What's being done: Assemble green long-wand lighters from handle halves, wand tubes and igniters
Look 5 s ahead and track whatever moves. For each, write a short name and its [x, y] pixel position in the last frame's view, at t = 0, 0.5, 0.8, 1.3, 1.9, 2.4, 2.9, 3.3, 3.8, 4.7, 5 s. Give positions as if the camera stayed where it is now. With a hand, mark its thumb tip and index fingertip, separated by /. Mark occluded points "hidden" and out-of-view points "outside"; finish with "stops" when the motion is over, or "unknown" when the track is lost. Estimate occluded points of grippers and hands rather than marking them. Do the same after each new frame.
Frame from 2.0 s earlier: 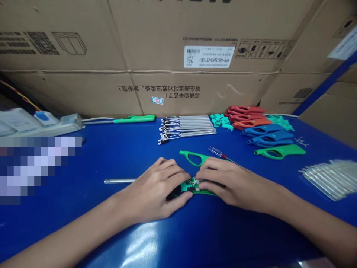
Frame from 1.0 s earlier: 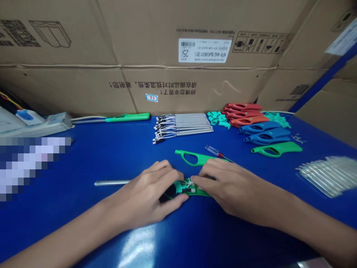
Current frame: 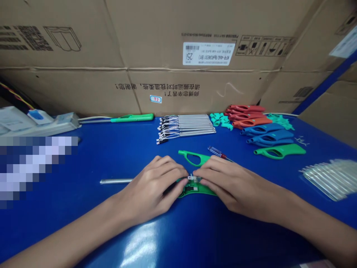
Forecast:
left hand: [185, 181]/[190, 180] [186, 183]/[191, 182] [185, 183]/[190, 183] [185, 182]/[188, 185] [184, 183]/[185, 187] [184, 183]/[186, 186] [183, 184]/[185, 187] [183, 183]/[186, 187] [184, 184]/[185, 189] [183, 188]/[186, 182] [185, 189]/[187, 186]
right hand: [208, 182]/[195, 184] [206, 182]/[194, 184] [206, 183]/[194, 187] [203, 185]/[194, 187] [203, 186]/[194, 187] [203, 186]/[193, 186] [203, 187]/[196, 188] [203, 187]/[196, 187] [203, 188]/[195, 187] [206, 183]/[199, 188] [208, 184]/[196, 187]

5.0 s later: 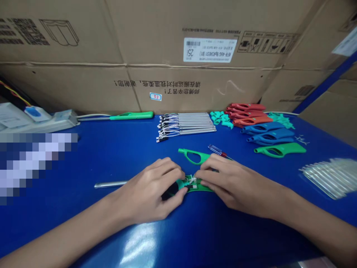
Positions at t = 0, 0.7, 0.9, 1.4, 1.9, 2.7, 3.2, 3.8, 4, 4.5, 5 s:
left hand: [185, 187]/[187, 184] [185, 185]/[187, 183] [184, 187]/[187, 185] [184, 187]/[187, 185] [184, 187]/[188, 185] [184, 186]/[189, 184] [183, 187]/[193, 184] [184, 185]/[192, 183] [183, 185]/[190, 183] [181, 195]/[175, 181] [177, 189]/[174, 174]
right hand: [208, 182]/[196, 185] [209, 183]/[199, 187] [207, 182]/[199, 187] [204, 184]/[198, 187] [202, 183]/[198, 186] [208, 183]/[202, 187] [208, 183]/[202, 190] [205, 182]/[197, 186] [205, 182]/[197, 185] [213, 186]/[204, 187] [211, 178]/[204, 181]

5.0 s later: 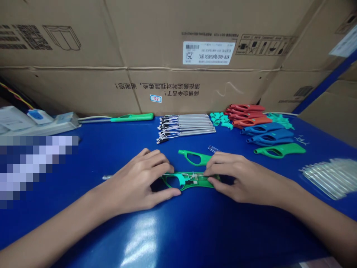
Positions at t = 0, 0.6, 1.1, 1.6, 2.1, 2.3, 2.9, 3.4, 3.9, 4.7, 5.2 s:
left hand: [177, 190]/[174, 176] [156, 176]/[158, 181] [155, 176]/[156, 183] [157, 178]/[160, 178] [161, 176]/[163, 181] [161, 177]/[163, 180] [163, 182]/[168, 181] [159, 180]/[163, 172] [160, 176]/[159, 178] stops
right hand: [211, 180]/[204, 182] [211, 180]/[205, 184] [211, 179]/[207, 183] [210, 179]/[208, 185] [210, 180]/[205, 184] [211, 180]/[204, 183] [210, 180]/[205, 182] [225, 165]/[215, 160] [218, 165]/[211, 160] [218, 166]/[207, 162] [218, 167]/[212, 170]

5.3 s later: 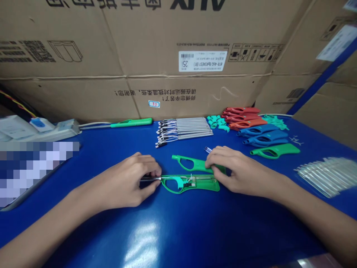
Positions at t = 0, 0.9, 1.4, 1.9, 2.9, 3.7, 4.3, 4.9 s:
green handle cover half: [199, 165] [196, 162] [196, 162] [196, 162] [200, 163] [198, 164] [191, 182] [191, 183]
left hand: [159, 180]/[158, 183] [159, 179]/[158, 182] [159, 180]/[158, 183] [159, 179]/[158, 182] [160, 183]/[166, 179] [160, 177]/[163, 172] [153, 184]/[158, 181] [155, 182]/[156, 182]
right hand: [214, 168]/[208, 172] [203, 181]/[188, 185] [201, 181]/[191, 178] [200, 180]/[192, 183] [210, 172]/[205, 164] [214, 170]/[207, 164] [206, 189]/[201, 184] [203, 192]/[196, 185]

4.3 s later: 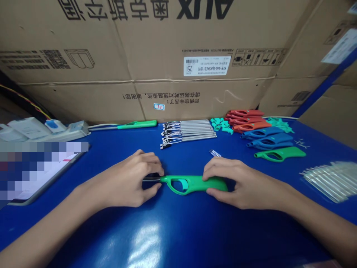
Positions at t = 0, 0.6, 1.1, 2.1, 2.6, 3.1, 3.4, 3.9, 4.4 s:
green lighter body with metal wand: [189, 186] [188, 187] [189, 187] [189, 187] [189, 187] [189, 185] [189, 185] [189, 182] [186, 175]
green handle cover half: [195, 182] [195, 184] [195, 184] [196, 183] [195, 183] [195, 182] [195, 181] [194, 179] [190, 171]
left hand: [159, 184]/[163, 181] [160, 182]/[161, 183] [161, 181]/[162, 182] [161, 182]/[162, 183] [162, 182]/[162, 183] [162, 182]/[159, 188] [161, 182]/[160, 188] [161, 180]/[161, 184] [163, 175]/[161, 180]
right hand: [210, 190]/[205, 185] [208, 193]/[201, 186] [209, 194]/[202, 185] [209, 190]/[201, 183] [209, 191]/[201, 185] [208, 188]/[201, 182] [207, 188]/[202, 184] [208, 188]/[200, 181] [207, 177]/[196, 170]

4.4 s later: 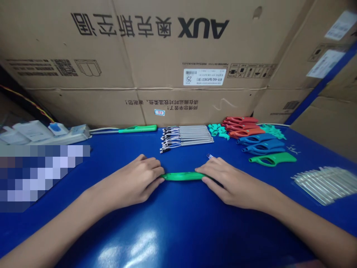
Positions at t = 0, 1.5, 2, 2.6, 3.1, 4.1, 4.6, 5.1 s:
green lighter body with metal wand: [184, 178] [187, 181] [189, 179] [198, 190] [195, 189] [191, 188] [191, 188] [191, 181]
green handle cover half: [189, 175] [191, 178] [194, 177] [207, 189] [204, 187] [197, 185] [197, 185] [198, 180]
small teal collar cap: hidden hidden hidden hidden [222, 133] [184, 174] [182, 173] [142, 142]
left hand: [163, 178]/[161, 183] [175, 181]/[177, 181] [176, 177]/[179, 175] [181, 187]/[187, 184] [177, 187]/[184, 192] [180, 180]/[185, 176] [176, 176]/[180, 171] [143, 141]/[143, 138]
right hand: [204, 180]/[194, 174] [197, 189]/[197, 185] [197, 187]/[192, 175] [231, 131]/[228, 130] [222, 135]/[222, 134] [185, 179]/[183, 174] [182, 184]/[181, 172] [189, 191]/[195, 181]

